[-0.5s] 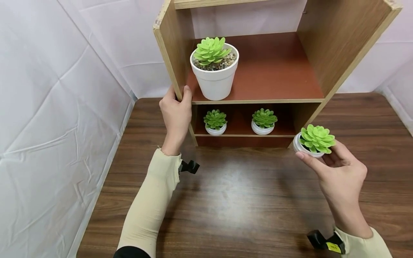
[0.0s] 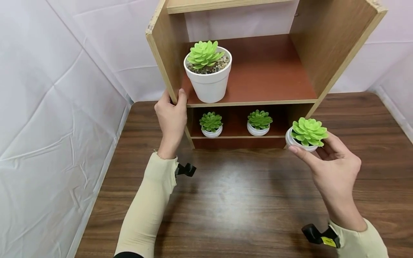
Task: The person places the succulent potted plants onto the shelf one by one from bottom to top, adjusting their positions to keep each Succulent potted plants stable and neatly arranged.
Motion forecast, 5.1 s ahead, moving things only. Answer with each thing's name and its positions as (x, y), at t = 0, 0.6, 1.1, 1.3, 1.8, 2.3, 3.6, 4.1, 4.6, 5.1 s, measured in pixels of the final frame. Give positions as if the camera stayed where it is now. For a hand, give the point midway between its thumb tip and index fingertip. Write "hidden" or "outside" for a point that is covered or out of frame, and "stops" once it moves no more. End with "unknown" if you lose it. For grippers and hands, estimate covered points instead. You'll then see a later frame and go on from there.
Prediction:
small succulent in white pot: (306, 135) (305, 128) (304, 123) (303, 120) (304, 109) (300, 105) (294, 88) (287, 83) (282, 81) (279, 79)
right hand: (299, 138) (299, 132) (299, 127) (297, 125) (297, 115) (294, 110) (287, 94) (281, 90) (277, 87) (275, 86)

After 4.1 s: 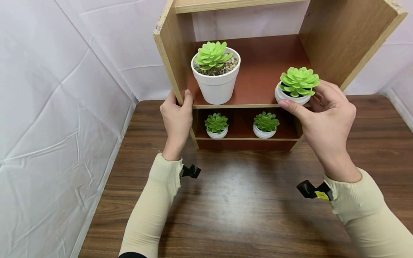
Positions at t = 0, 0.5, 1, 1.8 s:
small succulent in white pot: (296, 86) (291, 84) (289, 82) (288, 80)
right hand: (290, 92) (286, 90) (283, 88) (283, 87)

